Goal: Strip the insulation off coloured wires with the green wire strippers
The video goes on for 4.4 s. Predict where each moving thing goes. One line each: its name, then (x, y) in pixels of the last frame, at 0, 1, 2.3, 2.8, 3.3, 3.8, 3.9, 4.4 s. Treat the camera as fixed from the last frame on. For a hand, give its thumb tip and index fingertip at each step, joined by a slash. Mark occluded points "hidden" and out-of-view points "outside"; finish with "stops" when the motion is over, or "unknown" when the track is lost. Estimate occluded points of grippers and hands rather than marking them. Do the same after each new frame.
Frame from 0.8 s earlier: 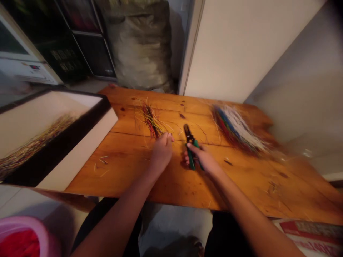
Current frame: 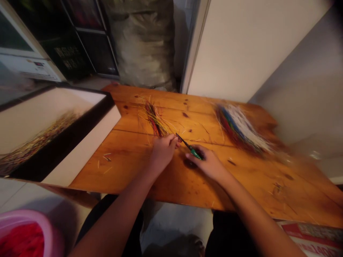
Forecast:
green wire strippers: (192, 150) (225, 136) (186, 146) (197, 141) (183, 147) (195, 141) (198, 140) (215, 133)
thin wire: (178, 141) (180, 139) (170, 139) (165, 134) (123, 125) hidden hidden hidden
left hand: (177, 137)/(179, 145) (169, 136)/(174, 143) (169, 128)/(171, 119) (163, 129)/(162, 125) (120, 123)/(123, 121) (114, 111)/(112, 99) (118, 109)/(116, 92) (170, 130)/(171, 132)
right hand: (187, 154)/(187, 149) (218, 136)/(220, 138) (187, 155)/(173, 151) (200, 150)/(195, 148) (186, 156)/(177, 150) (194, 149)/(188, 144) (197, 146)/(192, 141) (209, 135)/(206, 131)

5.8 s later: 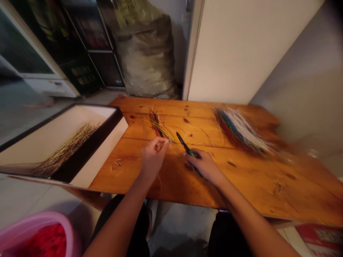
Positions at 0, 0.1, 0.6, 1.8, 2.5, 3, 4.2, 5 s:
green wire strippers: (188, 151) (189, 150) (191, 150) (191, 149) (191, 150) (191, 149) (185, 155) (170, 166)
thin yellow wire: (169, 141) (170, 142) (171, 142) (171, 142) (171, 142) (171, 142) (152, 144) (149, 151)
left hand: (167, 142)/(167, 145) (168, 141)/(168, 146) (170, 142)/(167, 154) (170, 142)/(167, 154) (170, 143)/(167, 154) (170, 143)/(167, 154) (134, 134)/(137, 143) (137, 140)/(135, 153)
right hand: (184, 154)/(189, 163) (185, 153)/(190, 163) (186, 154)/(188, 160) (188, 156)/(187, 159) (187, 155)/(188, 160) (187, 155)/(188, 159) (184, 159)/(179, 165) (169, 171)/(163, 177)

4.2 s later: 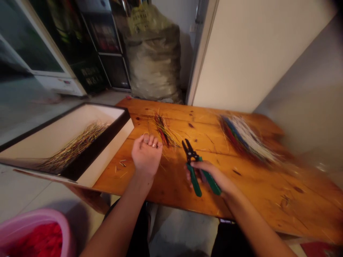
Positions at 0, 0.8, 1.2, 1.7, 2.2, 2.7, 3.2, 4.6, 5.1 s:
green wire strippers: (193, 159) (178, 169) (180, 167) (180, 168) (180, 167) (180, 167) (180, 167) (188, 162) (225, 145)
thin yellow wire: (161, 146) (159, 153) (160, 153) (159, 152) (158, 151) (158, 152) (159, 151) (170, 150) (187, 147)
left hand: (145, 135)/(146, 144) (148, 141)/(145, 154) (152, 144)/(147, 155) (149, 143)/(144, 157) (147, 142)/(143, 159) (146, 140)/(144, 160) (148, 142)/(144, 159) (155, 135)/(161, 137) (178, 147)/(183, 147)
right hand: (192, 163)/(187, 169) (177, 174)/(170, 180) (179, 173)/(171, 178) (178, 174)/(171, 179) (178, 174)/(172, 179) (179, 173)/(172, 178) (179, 173)/(173, 178) (183, 166)/(188, 175) (215, 148)/(214, 151)

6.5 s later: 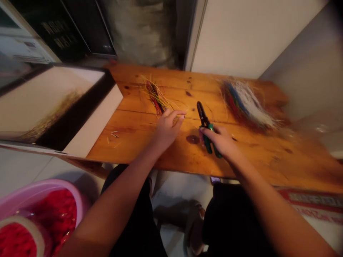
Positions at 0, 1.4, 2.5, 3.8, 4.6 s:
green wire strippers: (206, 126) (217, 130) (216, 128) (201, 134) (205, 131)
thin yellow wire: (186, 113) (197, 132) (196, 128) (187, 117) (190, 116)
left hand: (183, 117)/(187, 114) (199, 134)/(202, 133) (194, 127)/(192, 135) (189, 119)/(183, 129) (189, 117)/(180, 130)
right hand: (200, 129)/(203, 136) (213, 139)/(204, 129) (213, 136)/(203, 127) (198, 139)/(193, 141) (200, 134)/(201, 139)

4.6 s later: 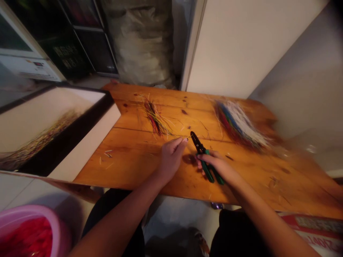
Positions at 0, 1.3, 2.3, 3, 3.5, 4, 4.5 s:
green wire strippers: (202, 152) (202, 150) (206, 146) stops
thin yellow wire: (187, 138) (176, 127) (185, 136) stops
left hand: (186, 140)/(177, 152) (163, 125)/(170, 129) (174, 132)/(180, 138) (174, 132)/(179, 137) stops
right hand: (197, 156)/(199, 160) (200, 156)/(193, 158) (204, 152)/(197, 156) (202, 153)/(197, 156) (203, 152)/(198, 156) (203, 151)/(199, 155) (199, 150)/(202, 157)

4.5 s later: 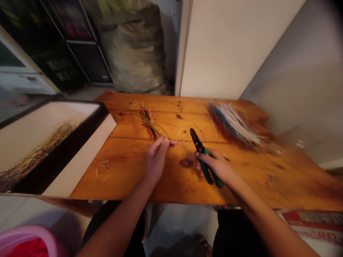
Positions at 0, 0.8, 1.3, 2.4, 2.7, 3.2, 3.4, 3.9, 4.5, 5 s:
green wire strippers: (201, 150) (196, 149) (200, 150) (194, 153) (193, 154) (193, 155) (193, 154) (192, 154) (192, 154) (189, 155)
thin yellow wire: (180, 141) (176, 134) (175, 130) (175, 135) (175, 135) (175, 135) (175, 135) (175, 135) (175, 135) (173, 136)
left hand: (167, 140)/(172, 143) (172, 136)/(175, 138) (171, 133)/(166, 145) (169, 137)/(160, 151) (170, 137)/(160, 151) (169, 136)/(160, 151) (169, 137)/(160, 152) (169, 137)/(159, 152) (170, 138)/(160, 153) (167, 138)/(167, 151)
right hand: (194, 154)/(198, 161) (188, 155)/(191, 160) (194, 153)/(196, 158) (188, 160)/(187, 159) (188, 161)/(186, 160) (188, 161)/(186, 161) (188, 161)/(187, 160) (188, 161)/(186, 161) (187, 161)/(186, 161) (184, 160)/(188, 165)

